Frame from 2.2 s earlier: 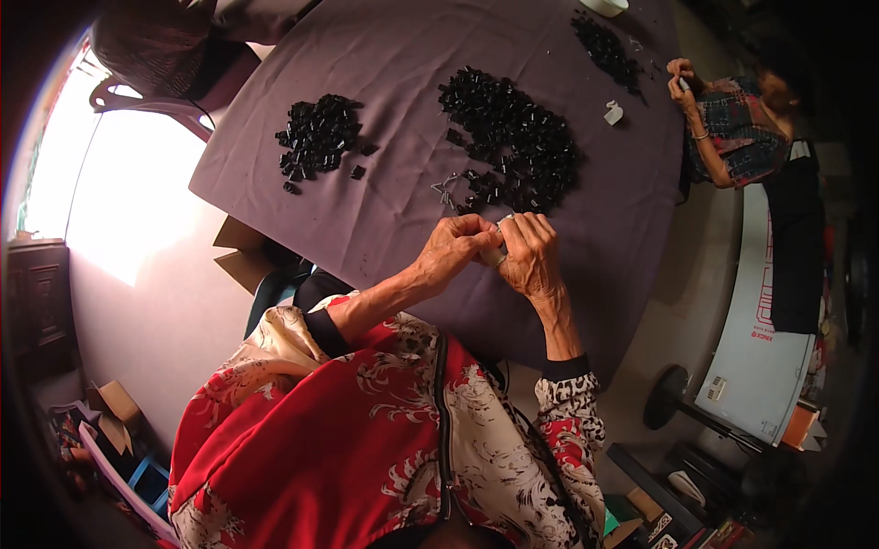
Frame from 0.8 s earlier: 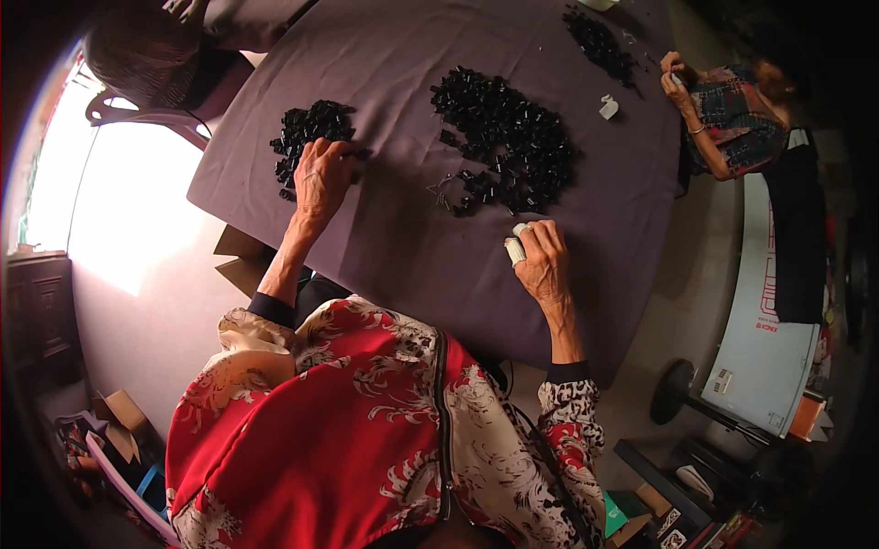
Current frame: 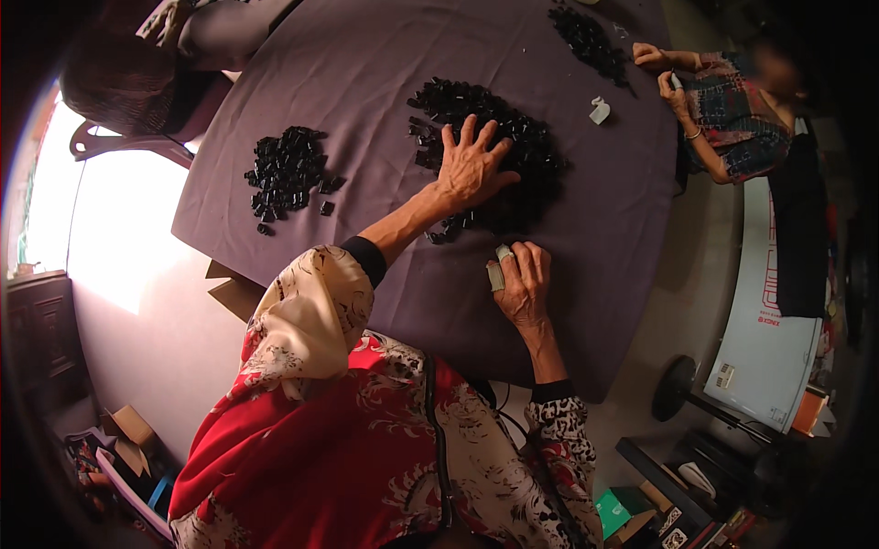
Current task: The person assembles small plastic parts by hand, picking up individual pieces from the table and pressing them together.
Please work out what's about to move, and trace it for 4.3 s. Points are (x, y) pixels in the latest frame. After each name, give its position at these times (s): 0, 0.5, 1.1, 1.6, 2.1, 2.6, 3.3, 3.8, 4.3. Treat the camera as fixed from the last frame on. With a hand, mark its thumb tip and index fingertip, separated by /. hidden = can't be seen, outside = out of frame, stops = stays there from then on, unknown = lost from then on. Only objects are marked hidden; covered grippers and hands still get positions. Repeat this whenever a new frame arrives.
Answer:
left hand: (513, 178)/(509, 141) (520, 234)/(527, 203) (509, 254)/(526, 232) (493, 194)/(495, 186) (491, 247)/(501, 231) (459, 302)/(473, 278) (468, 292)/(477, 256) (472, 283)/(480, 258) (401, 207)/(403, 199)

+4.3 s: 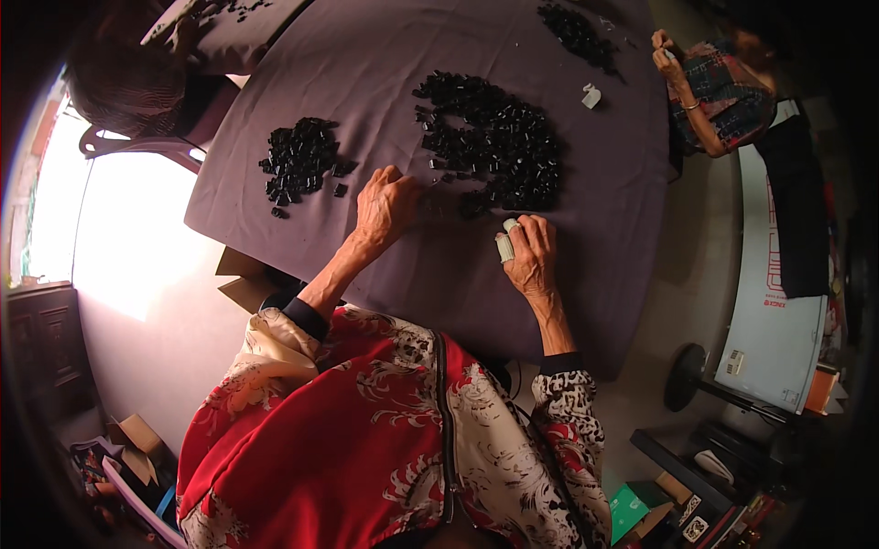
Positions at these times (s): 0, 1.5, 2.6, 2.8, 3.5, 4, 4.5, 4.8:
small black plastic part: hidden hidden (540, 241) (526, 228) (529, 220) (487, 204) (480, 205) (477, 205)
small grey pin: hidden (458, 211) (545, 230) (528, 219) (535, 215) hidden hidden hidden
left hand: (412, 190)/(414, 182) (450, 213)/(447, 217) (434, 225)/(436, 218) (441, 225)/(443, 218) (514, 230)/(513, 226) (480, 208)/(484, 207) (473, 207)/(479, 208) (460, 197)/(469, 191)
right hand: (507, 235)/(511, 228) (478, 221)/(474, 205) (555, 235)/(548, 232) (537, 225)/(531, 222) (548, 225)/(544, 217) (518, 215)/(506, 196) (503, 214)/(493, 198) (501, 209)/(494, 198)

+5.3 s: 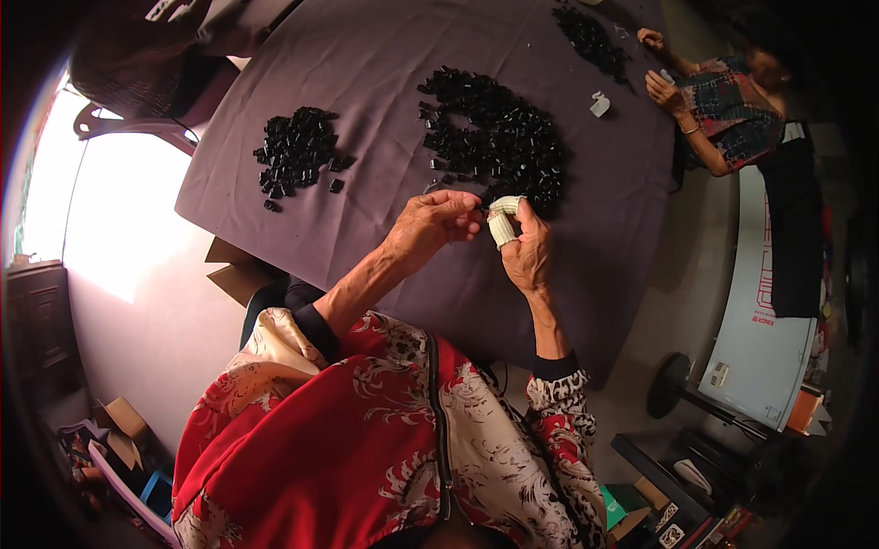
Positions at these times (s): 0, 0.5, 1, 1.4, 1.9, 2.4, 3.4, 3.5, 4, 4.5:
left hand: (468, 204)/(474, 200) (465, 206)/(475, 201) (467, 205)/(475, 201) (469, 205)/(477, 202) (476, 212)/(482, 210) (476, 223)/(480, 220) (477, 225)/(481, 221) (476, 225)/(480, 219) (478, 223)/(483, 218) (470, 224)/(473, 221)

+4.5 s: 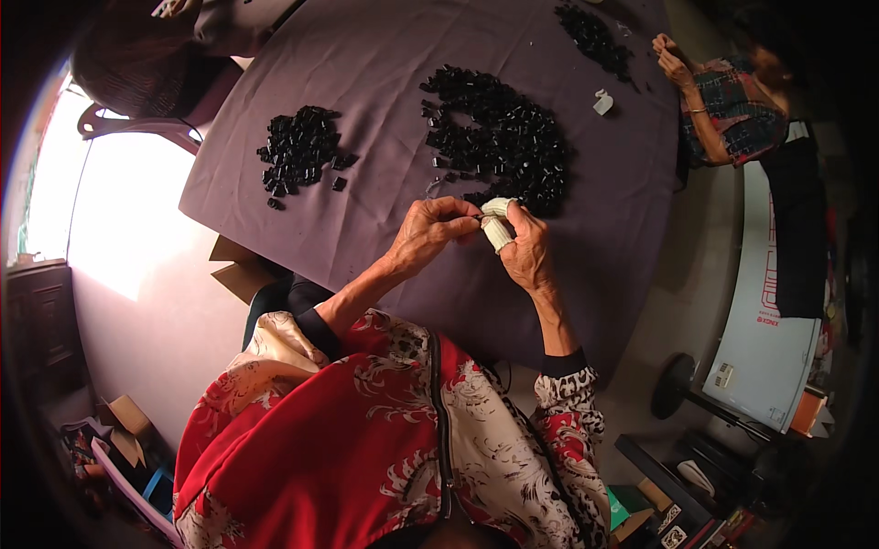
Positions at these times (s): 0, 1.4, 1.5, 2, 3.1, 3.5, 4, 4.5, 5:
small black plastic part: (481, 217) (495, 199) (495, 199) (504, 202) (503, 206) (504, 211) (504, 204) (503, 209) (502, 219)
left hand: (472, 223)/(475, 219) (486, 196)/(487, 192) (487, 196)/(488, 193) (498, 208)/(499, 202) (501, 215)/(499, 206) (500, 214)/(500, 214) (497, 204)/(497, 209) (489, 203)/(500, 211) (497, 214)/(500, 221)
right hand: (493, 224)/(494, 208) (506, 208)/(509, 192) (508, 207)/(512, 193) (521, 212)/(520, 192) (520, 210)/(515, 195) (529, 220)/(513, 199) (513, 216)/(512, 194) (514, 222)/(515, 207) (511, 225)/(512, 217)

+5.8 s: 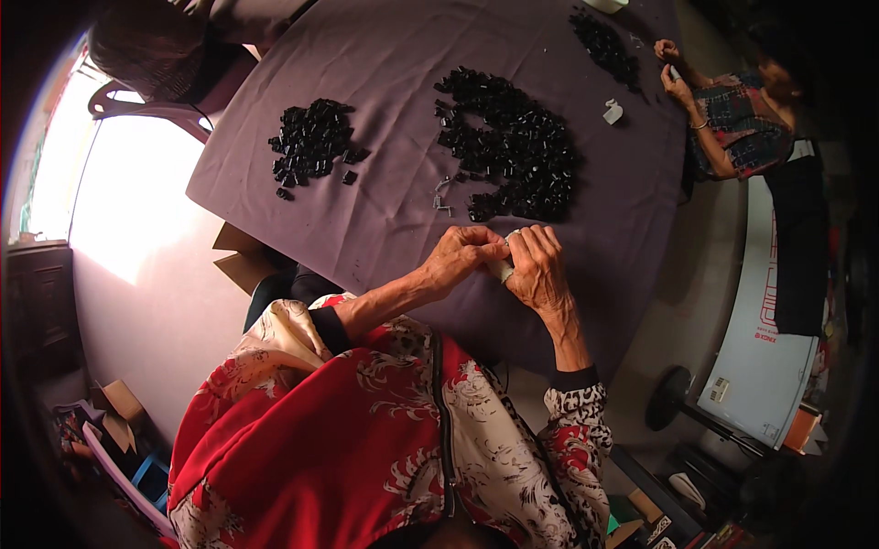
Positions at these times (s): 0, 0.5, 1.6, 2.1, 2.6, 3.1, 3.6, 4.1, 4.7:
left hand: (504, 247)/(504, 252) (504, 252)/(504, 256) (328, 145)/(322, 138) (417, 200)/(417, 173) (489, 360)/(507, 344) outside outside outside outside

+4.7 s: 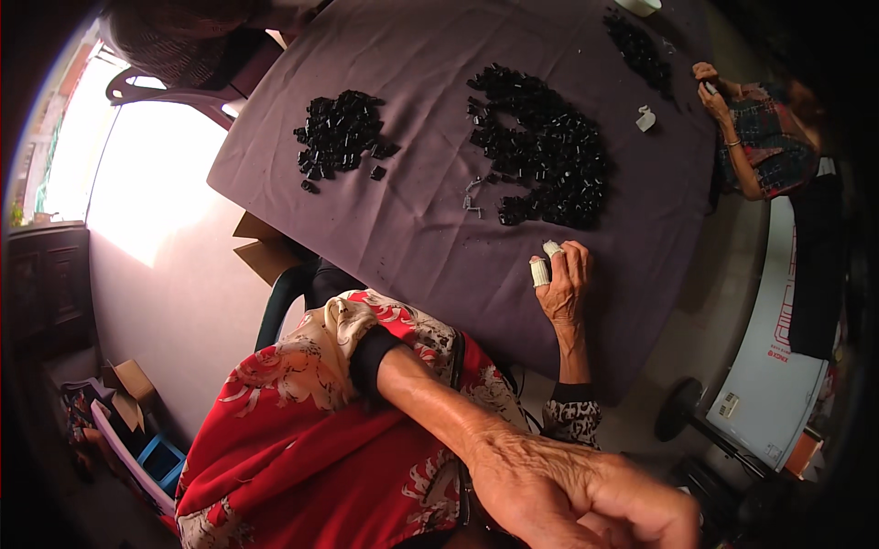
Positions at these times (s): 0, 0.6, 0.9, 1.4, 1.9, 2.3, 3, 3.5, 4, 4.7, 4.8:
large pile of black plastic parts: (541, 145) (541, 145) (541, 145) (541, 145) (544, 144) (541, 142) (543, 147) (538, 153) (531, 176) (530, 182) (524, 184)
left hand: outside outside outside (522, 208)/(531, 193) (528, 137)/(538, 102) (530, 173)/(543, 145) (502, 101)/(494, 70) (531, 91)/(523, 66) (541, 154)/(544, 135) (559, 115)/(562, 100) (548, 124)/(550, 109)

